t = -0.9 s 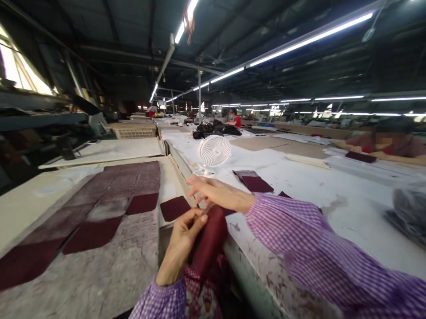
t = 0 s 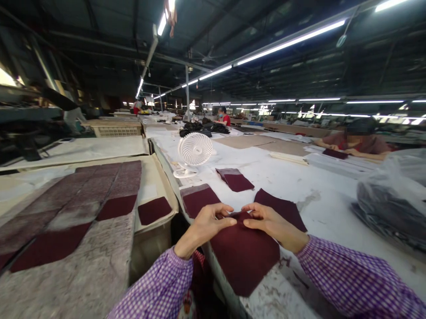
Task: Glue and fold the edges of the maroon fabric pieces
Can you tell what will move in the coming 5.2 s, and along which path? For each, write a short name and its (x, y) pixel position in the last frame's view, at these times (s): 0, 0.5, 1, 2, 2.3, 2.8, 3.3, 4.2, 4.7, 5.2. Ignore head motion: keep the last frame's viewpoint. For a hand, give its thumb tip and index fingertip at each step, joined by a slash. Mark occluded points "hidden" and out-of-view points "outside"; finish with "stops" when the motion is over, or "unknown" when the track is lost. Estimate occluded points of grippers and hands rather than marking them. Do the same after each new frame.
maroon fabric piece: (244, 251) (244, 242) (243, 241) (247, 244) (245, 242) (246, 242) (245, 240) (227, 232) (229, 234) (287, 216)
left hand: (234, 221)/(234, 213) (237, 216)/(240, 217) (237, 216)/(240, 217) (235, 217)/(238, 220) (222, 219)/(225, 224) (218, 222)/(221, 223) (212, 219)/(217, 226) unknown
right hand: (244, 223)/(242, 212) (250, 210)/(243, 210) (247, 210)/(246, 212) (246, 219)/(238, 216) (248, 220)/(237, 219) (249, 223)/(225, 220) (249, 222)/(224, 220) (234, 229)/(232, 213) (239, 228)/(238, 218) (296, 200)/(287, 194)

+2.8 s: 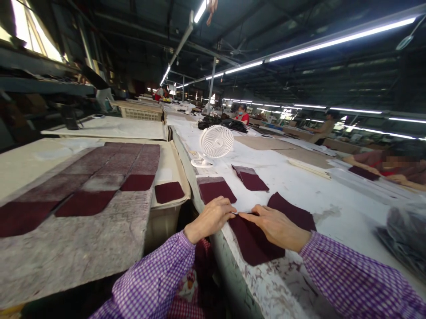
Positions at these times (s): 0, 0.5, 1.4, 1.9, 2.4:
maroon fabric piece: (254, 239) (253, 237) (237, 226) (239, 229) (301, 225)
right hand: (264, 222)/(240, 214) (264, 221)/(239, 214) (248, 224)/(246, 209) (253, 225)/(253, 215) (317, 210)/(308, 202)

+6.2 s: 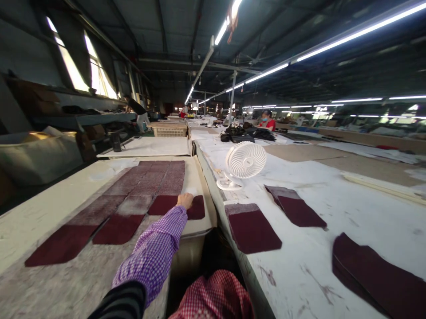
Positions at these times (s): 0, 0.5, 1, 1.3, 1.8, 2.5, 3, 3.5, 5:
maroon fabric piece: (195, 207) (193, 204) (206, 213) outside hidden hidden hidden outside outside
left hand: (193, 203)/(191, 198) (188, 203)/(191, 198) (204, 203)/(200, 199) outside unknown

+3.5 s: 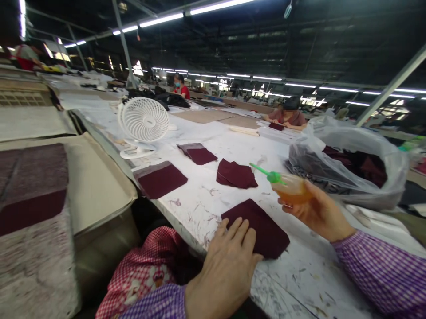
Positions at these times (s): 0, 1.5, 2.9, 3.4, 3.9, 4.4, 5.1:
amber glue bottle with green nozzle: (291, 189) (291, 201) (290, 206) (287, 208) (285, 211) (293, 203) (286, 207)
left hand: (262, 256)/(257, 232) (250, 252)/(251, 239) (254, 258)/(251, 236) (254, 258)/(249, 237) (255, 258)/(251, 237) (259, 257)/(249, 231) (260, 258)/(250, 232)
right hand: (300, 182)/(283, 181) (295, 197)/(288, 184) (288, 211)/(294, 193) (284, 213)/(291, 194) (281, 217)/(289, 196) (288, 203)/(294, 192) (282, 211)/(290, 195)

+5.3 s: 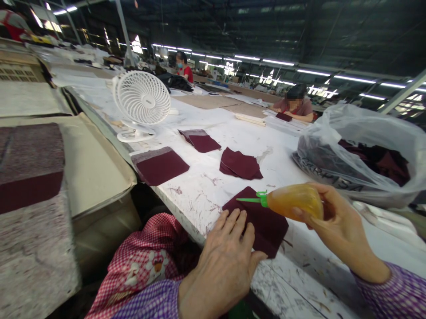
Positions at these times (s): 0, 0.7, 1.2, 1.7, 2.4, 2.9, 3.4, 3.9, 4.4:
amber glue bottle with green nozzle: (296, 202) (293, 203) (296, 201) (300, 199) (304, 194) (304, 190) (304, 193) (300, 195) (292, 208)
right hand: (292, 207)/(301, 190) (291, 208)/(300, 189) (292, 204)/(302, 188) (295, 203)/(304, 186) (297, 199)/(310, 182) (295, 196)/(310, 178) (298, 201)/(310, 183) (294, 201)/(305, 184) (288, 213)/(297, 189)

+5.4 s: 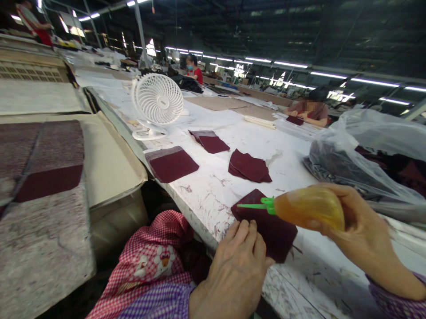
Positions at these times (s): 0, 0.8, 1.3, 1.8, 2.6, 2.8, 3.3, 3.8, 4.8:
amber glue bottle with green nozzle: (309, 209) (300, 207) (297, 206) (301, 207) (308, 209) (308, 199) (307, 201) (321, 190) (299, 201)
left hand: (272, 258)/(260, 236) (269, 256)/(258, 236) (269, 256)/(259, 236) (268, 257)/(258, 236) (271, 258)/(260, 238) (271, 258)/(261, 238) (271, 260)/(261, 236) (282, 260)/(265, 235) (279, 262)/(264, 232)
right hand: (301, 213)/(313, 190) (293, 217)/(305, 193) (294, 214)/(307, 192) unknown

